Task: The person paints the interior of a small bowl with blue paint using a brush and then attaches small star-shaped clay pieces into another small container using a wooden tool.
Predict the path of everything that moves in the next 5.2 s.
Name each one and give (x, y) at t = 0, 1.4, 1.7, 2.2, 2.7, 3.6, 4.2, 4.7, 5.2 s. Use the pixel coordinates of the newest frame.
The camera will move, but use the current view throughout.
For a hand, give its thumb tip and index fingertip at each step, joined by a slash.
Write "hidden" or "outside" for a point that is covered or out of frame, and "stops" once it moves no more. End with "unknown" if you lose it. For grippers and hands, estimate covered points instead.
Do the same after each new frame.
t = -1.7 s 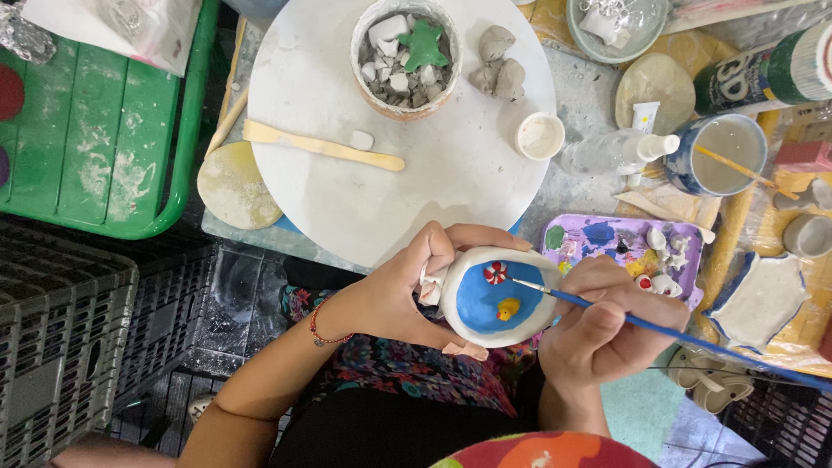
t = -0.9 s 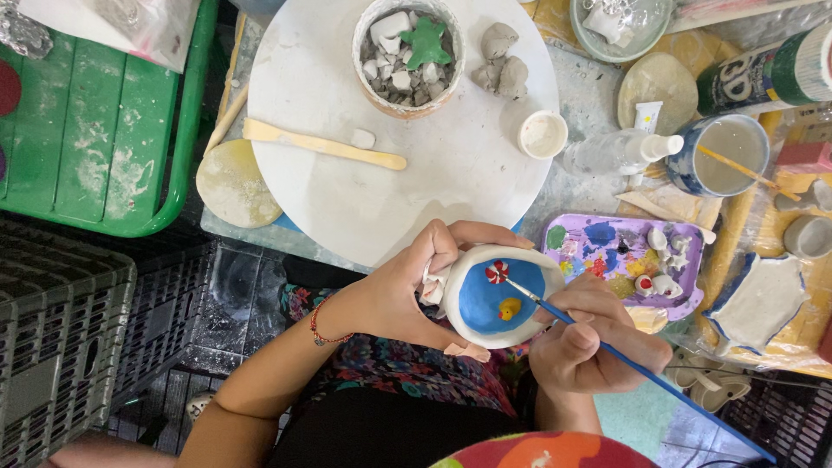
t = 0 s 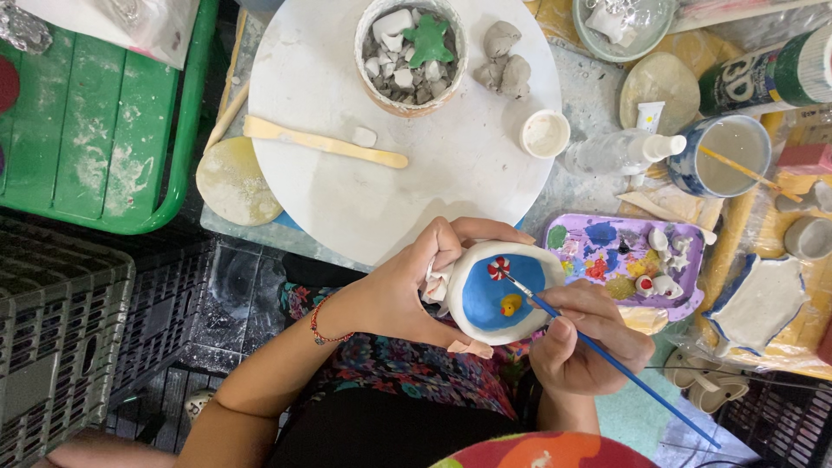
small white bowl with blue interior, duck and lifebuoy: (504, 291) (504, 286) (499, 282) (501, 282) (503, 271) stops
thin blue paintbrush: (608, 358) (624, 339) (628, 324) (621, 337) (638, 331) (636, 334) (628, 337) (632, 347) (621, 352)
left hand: (480, 356)/(465, 264) (485, 351)/(460, 260) (488, 350)/(466, 251) (490, 348)/(459, 255) (499, 335)/(475, 246) (502, 335)/(468, 250) (500, 334)/(478, 245) (503, 335)/(481, 245) (502, 336)/(474, 247)
right hand: (563, 320)/(564, 314) (587, 322)/(610, 307) (591, 308)/(607, 293) (578, 319)/(595, 299) (572, 299)/(573, 290) (559, 286)/(579, 280) (555, 282)/(559, 289) (563, 291)/(591, 287) (554, 291)/(581, 289)

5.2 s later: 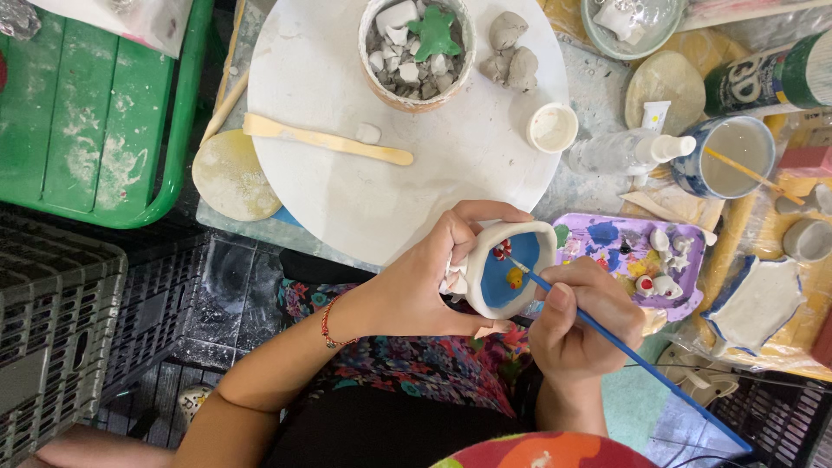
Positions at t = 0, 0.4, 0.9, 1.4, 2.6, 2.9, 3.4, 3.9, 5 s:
small white bowl with blue interior, duck and lifebuoy: (511, 269) (511, 269) (511, 270) (510, 268) (511, 269) (511, 269) (511, 274) (429, 218) (412, 214)
thin blue paintbrush: (628, 352) (628, 354) (629, 354) (627, 353) (634, 342) (634, 347) (668, 338) (638, 360) (603, 312)
crumpled paint-stained tissue: (455, 277) (455, 277) (455, 277) (454, 278) (455, 277) (455, 278) (450, 278) (363, 260) (366, 312)
left hand: (506, 335)/(479, 245) (506, 335)/(483, 243) (508, 334)/(477, 244) (507, 332)/(481, 243) (506, 335)/(478, 247) (503, 336)/(485, 242) (506, 339)/(482, 246) (451, 288)/(380, 217) (432, 299)/(385, 323)
right hand: (560, 290)/(587, 288) (561, 291)/(591, 289) (560, 292)/(590, 289) (559, 290)/(586, 288) (564, 284)/(583, 281) (564, 285)/(578, 286) (647, 316)/(652, 303) (637, 334)/(646, 314) (549, 274)/(597, 290)

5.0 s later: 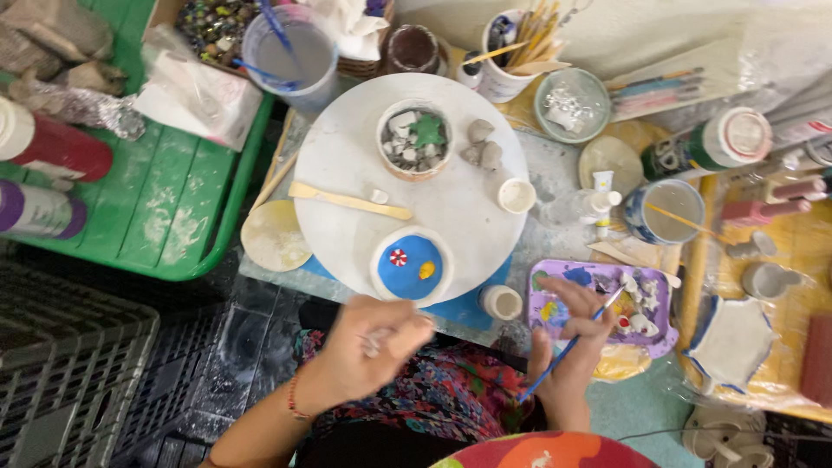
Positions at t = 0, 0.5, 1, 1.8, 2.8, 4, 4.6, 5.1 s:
thin blue paintbrush: (572, 342) (540, 269) (577, 372) (639, 415) (481, 234) (270, 211) (519, 200) (245, 26)
crumpled paint-stained tissue: (377, 341) (454, 361) (483, 343) hidden hidden (218, 227) (382, 254) (321, 209)
white paint bottle cap: (516, 196) (523, 215) (527, 314) (562, 364) (417, 218) (115, 161) stops
small white paint bottle: (501, 303) (501, 303) (509, 321) (526, 357) (408, 232) (153, 167) stops
left hand: (429, 327)/(391, 352) (488, 388)/(469, 340) (518, 330)/(513, 287) (537, 398)/(559, 337) (427, 255)/(411, 186) (195, 229)/(203, 208) (363, 274)/(379, 248) (307, 223)/(315, 203)
right hand: (526, 314)/(564, 323) (507, 231)/(539, 200) (538, 345)/(581, 354) (586, 390)/(612, 379) (424, 241)/(463, 212) (192, 209)/(184, 188) (544, 220)/(491, 182) (321, 88)/(337, 38)

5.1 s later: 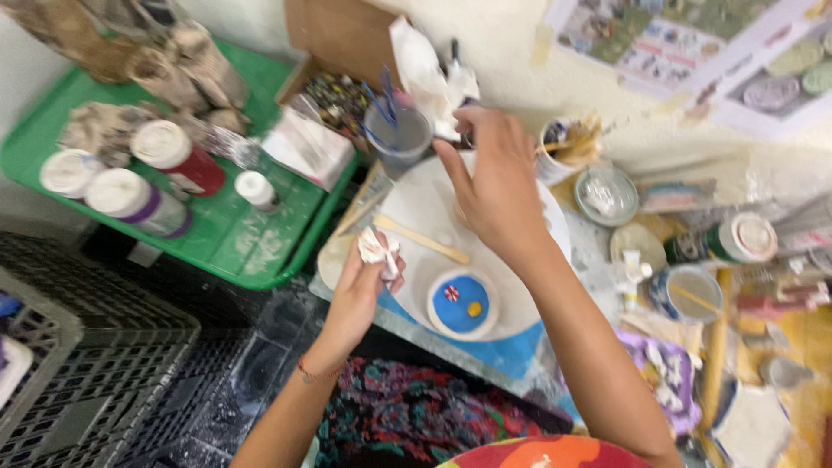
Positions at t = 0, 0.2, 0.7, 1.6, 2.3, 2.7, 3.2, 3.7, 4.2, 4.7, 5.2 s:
small white bowl with blue interior, duck and lifebuoy: (462, 303) (462, 303) (462, 303) (465, 305) (665, 372) (828, 464) outside (812, 346) stops
crumpled paint-stained tissue: (380, 250) (438, 255) (548, 317) (653, 224) (655, 234) stops
left hand: (381, 254)/(389, 240) (430, 272)/(437, 236) (532, 351)/(544, 303) (473, 351)/(471, 271) (674, 430)/(709, 333) outside/(802, 404) outside/(790, 417) outside/(804, 436) (718, 423)/(698, 421) (587, 345)/(608, 289) (465, 281)/(460, 241)
right hand: (440, 153)/(459, 123) (455, 322)/(484, 231) (577, 328)/(591, 324) (669, 228)/(669, 204) (690, 413)/(646, 393) outside outside (808, 369)/(811, 378) outside (592, 339)/(610, 315) (541, 295)/(576, 282)

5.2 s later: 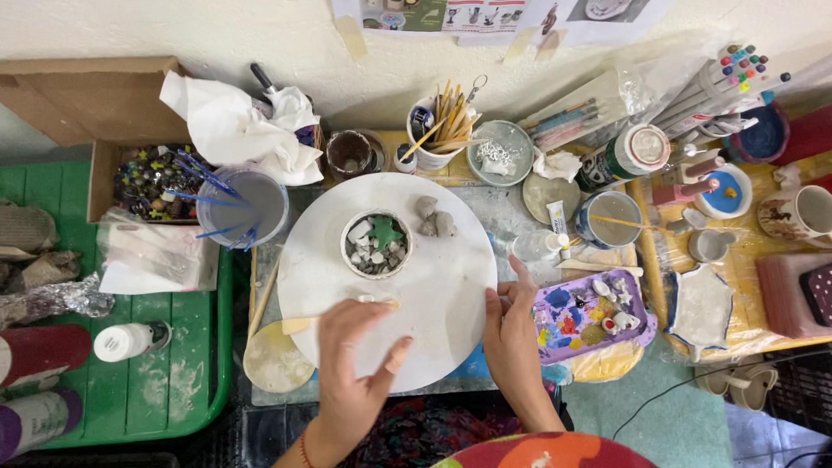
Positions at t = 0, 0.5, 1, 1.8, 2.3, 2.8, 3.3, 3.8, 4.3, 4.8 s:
small white clay star: hidden hidden (505, 159) (453, 311) (492, 249) (534, 160) hidden hidden hidden hidden
small round container of clay chunks: (377, 244) (377, 244) (377, 244) (377, 244) (377, 244) (413, 249) (469, 296) (484, 290) (460, 296) (474, 290)
green-topped clay star: (386, 233) (386, 233) (386, 233) (386, 233) (386, 233) (422, 239) (480, 287) (496, 279) (466, 283) (481, 279)
left hand: (410, 339)/(384, 307) (419, 327)/(387, 300) (415, 348)/(386, 324) (450, 325)/(446, 293) (434, 299)/(363, 254) (445, 279)/(365, 215) (502, 331)/(443, 264) (522, 315)/(463, 262) (505, 320)/(447, 272) (329, 332)/(318, 295)
right hand: (488, 293)/(514, 260) (560, 203)/(567, 199) (510, 168)/(514, 149) (467, 320)/(469, 303) (503, 255)/(511, 244) (530, 159)/(539, 148) (557, 265)/(589, 229) (669, 256)/(693, 250) (630, 280)/(637, 279) (518, 321)/(525, 311)

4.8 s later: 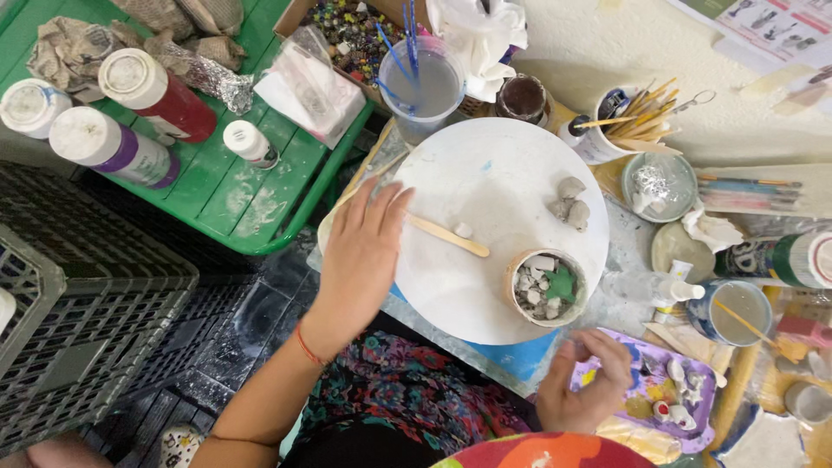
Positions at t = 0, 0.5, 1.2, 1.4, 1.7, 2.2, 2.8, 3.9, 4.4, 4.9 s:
flat wooden sculpting tool: (429, 227) (426, 249) (703, 407) (597, 303) (583, 302) (630, 364) (651, 394) (613, 373) stops
green-topped clay star: (560, 282) (560, 282) (560, 282) (563, 283) (563, 281) (577, 315) (584, 337) (549, 310) stops
left hand: (396, 233)/(410, 191) (388, 254)/(403, 233) (556, 347)/(561, 239) (562, 339)/(558, 231) (558, 337)/(559, 238) (560, 325)/(560, 262) (564, 339)/(570, 259) (551, 312)/(552, 294) stops
right hand: (569, 343)/(586, 338) (557, 351)/(586, 349) (700, 391)/(692, 384) (564, 307)/(593, 279) (566, 300)/(587, 277) (595, 332)/(602, 320) (610, 352)/(619, 344) (568, 322)/(584, 316) stops

